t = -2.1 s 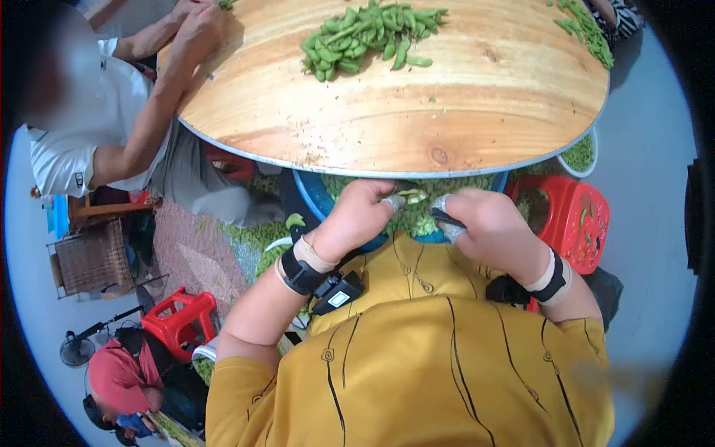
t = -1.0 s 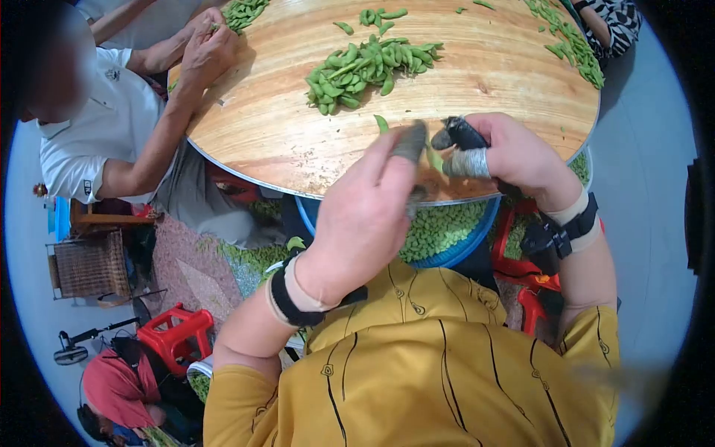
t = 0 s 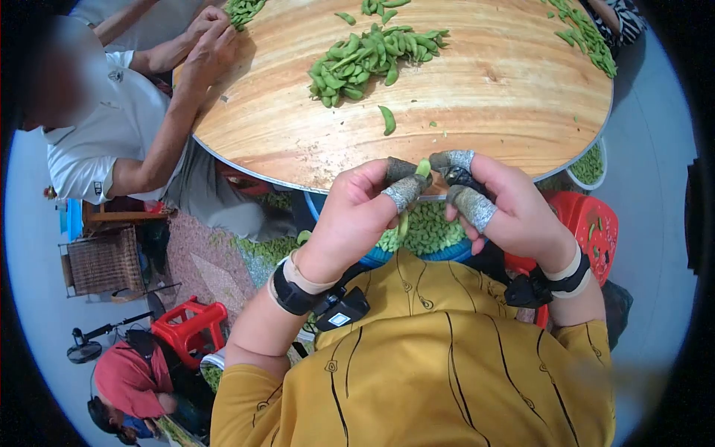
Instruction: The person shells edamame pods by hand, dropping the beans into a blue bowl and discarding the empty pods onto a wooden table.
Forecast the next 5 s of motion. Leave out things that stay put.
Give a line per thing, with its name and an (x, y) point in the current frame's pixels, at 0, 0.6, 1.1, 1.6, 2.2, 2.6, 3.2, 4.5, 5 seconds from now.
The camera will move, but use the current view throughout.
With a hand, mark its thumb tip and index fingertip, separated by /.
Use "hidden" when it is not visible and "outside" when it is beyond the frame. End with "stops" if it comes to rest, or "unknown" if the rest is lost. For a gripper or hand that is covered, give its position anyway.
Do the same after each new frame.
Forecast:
green edamame pod: (422, 170) (435, 192) (425, 190) (431, 204) (396, 186) (381, 188) (376, 213) (395, 213) (395, 216)
green edamame pod: (403, 226) (405, 244) (405, 247) (405, 250) (404, 234) (412, 218) (411, 199) (407, 195) (427, 219)
small black shelling blade: (459, 177) (455, 193) (449, 194) (463, 202) (456, 218) (445, 206) (443, 205) (431, 196) (460, 211)
left hand: (413, 186)/(424, 178) (416, 199)/(432, 198) (408, 213)/(410, 203) (412, 205)/(428, 211) (391, 205)/(408, 196) (393, 210)/(397, 184) (399, 220)/(416, 210) (398, 208)/(399, 199) (410, 234)/(424, 234)
right hand: (461, 196)/(436, 172) (457, 204)/(429, 183) (454, 211)/(427, 196) (454, 226)/(433, 201) (438, 231)/(444, 210) (422, 230)/(418, 212) (438, 225)/(420, 193) (432, 212)/(406, 197) (439, 223)/(428, 206)

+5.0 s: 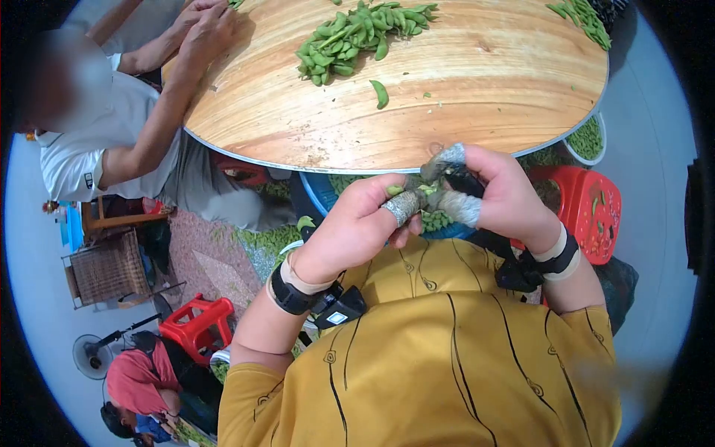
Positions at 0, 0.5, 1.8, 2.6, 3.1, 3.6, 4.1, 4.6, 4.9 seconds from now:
green edamame pod: (393, 190) (394, 194) (378, 193) (372, 188) (371, 224) hidden hidden hidden hidden
green edamame pod: (427, 190) (432, 188) (423, 186) (418, 170) (400, 207) hidden hidden hidden hidden
green edamame pod: (381, 94) (381, 94) (381, 94) (381, 94) (381, 94) (369, 91) (382, 157) (400, 149) (399, 152)
small black shelling blade: (461, 180) (462, 189) (454, 169) (458, 163) (436, 200) (366, 68) (404, 115) (429, 154) (424, 156)
left hand: (410, 207)/(425, 207) (401, 206)/(414, 198) (407, 200)/(419, 197) (401, 189)/(413, 197) (397, 232)/(404, 236) (286, 264)/(277, 248) (381, 173)/(397, 172) (388, 177)/(405, 171) (377, 175)/(389, 162)
right hand: (440, 193)/(427, 176) (440, 203)/(447, 180) (431, 197)/(428, 189) (439, 191)/(430, 181) (420, 223)/(419, 202) (367, 86)/(380, 73) (381, 143)/(374, 131) (443, 180)/(405, 149) (438, 179)/(397, 152)

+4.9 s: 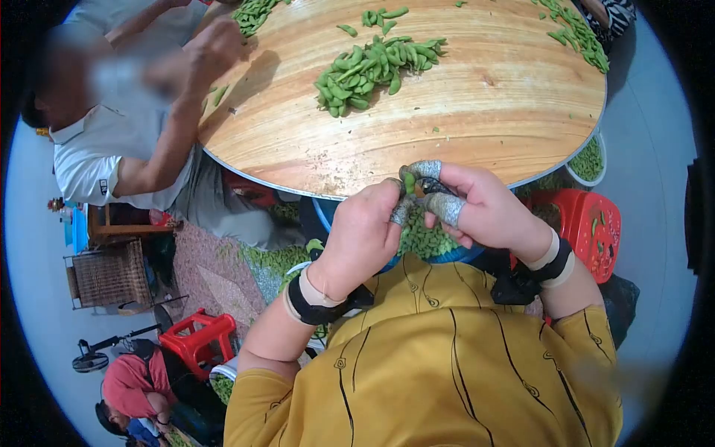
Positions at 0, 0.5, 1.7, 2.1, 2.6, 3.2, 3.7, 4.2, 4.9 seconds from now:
green edamame pod: (409, 182) (414, 197) (438, 224) (434, 226) (472, 217) hidden hidden hidden hidden
green edamame pod: hidden hidden hidden hidden hidden (332, 77) (409, 164) (421, 161) (420, 193)
small black shelling blade: (432, 187) (440, 204) (462, 192) (461, 197) (502, 196) (528, 204) (439, 148) (446, 173) (439, 195)
left hand: (390, 203)/(401, 191) (393, 208)/(420, 211) (431, 236)/(442, 241) (438, 239)/(444, 236) (405, 234)/(410, 215) (334, 103)/(332, 88) (397, 183)/(404, 168) (411, 191)/(418, 186) (398, 213)/(397, 202)
right hand: (444, 207)/(408, 183) (433, 216)/(408, 198) (447, 210)/(442, 210) (446, 218)/(445, 222) (485, 213)/(488, 208) (518, 209)/(520, 196) (425, 166)/(418, 167) (445, 190)/(419, 162) (443, 215)/(417, 200)

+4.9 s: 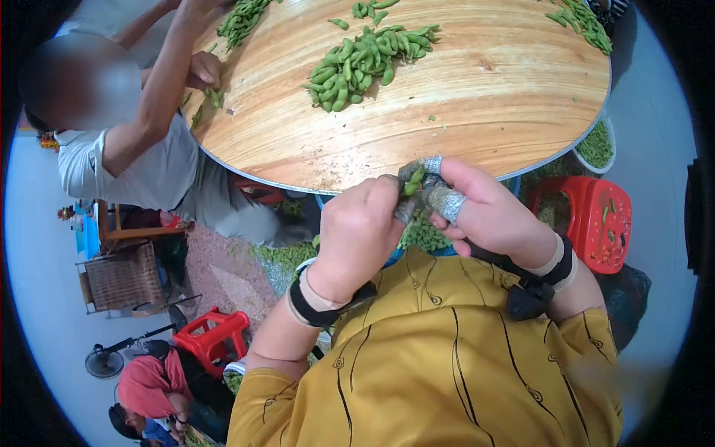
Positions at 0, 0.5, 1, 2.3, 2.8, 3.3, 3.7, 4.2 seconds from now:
green edamame pod: (414, 181) (414, 179) (423, 195) (402, 204) (402, 202) (376, 229) (366, 243) hidden
small black shelling blade: (433, 182) (450, 180) (439, 186) (416, 183) (409, 183) (413, 202) (433, 221) (446, 218)
left hand: (395, 203)/(392, 192) (395, 208)/(416, 202) (389, 225)/(414, 216) (389, 215)/(399, 200) (380, 217)/(398, 211) (351, 232)/(371, 230) (346, 244)/(365, 236) (335, 99)/(332, 85)
right hand: (438, 203)/(411, 189) (432, 191)/(428, 163) (430, 211)/(435, 183) (420, 205)/(429, 186) (422, 210)/(422, 182) (414, 219)/(419, 201) (431, 230)/(431, 215) (445, 230)/(446, 217)

